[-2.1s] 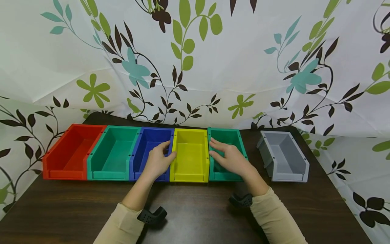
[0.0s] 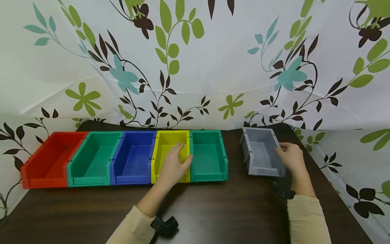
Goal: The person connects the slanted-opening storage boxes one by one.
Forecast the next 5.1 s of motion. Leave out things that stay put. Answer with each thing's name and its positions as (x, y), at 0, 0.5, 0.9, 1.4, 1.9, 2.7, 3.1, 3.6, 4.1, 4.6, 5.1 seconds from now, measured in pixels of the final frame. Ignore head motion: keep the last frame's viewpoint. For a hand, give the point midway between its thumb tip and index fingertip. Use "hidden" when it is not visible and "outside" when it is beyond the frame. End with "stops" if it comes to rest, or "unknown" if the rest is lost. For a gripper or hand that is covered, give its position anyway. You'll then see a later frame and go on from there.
gray storage bin: (263, 152) (250, 148) (246, 147) (246, 147) (245, 147) (244, 147) (245, 148) (244, 148) (243, 149) (243, 150) (242, 152)
right hand: (280, 147) (267, 142) (264, 141) (263, 140) (263, 141) (257, 138) (233, 144) (230, 143) (228, 144) (227, 145) (226, 147)

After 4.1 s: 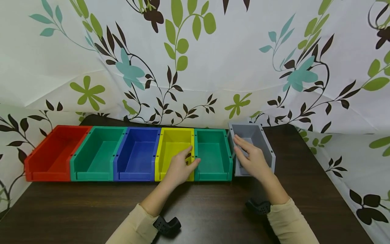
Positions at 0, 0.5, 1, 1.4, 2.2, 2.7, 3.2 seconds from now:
left hand: (194, 154) (194, 154) (194, 154) (194, 154) (154, 142) (114, 149) unknown
right hand: (235, 145) (234, 145) (232, 147) (231, 149) (227, 153) (230, 153) unknown

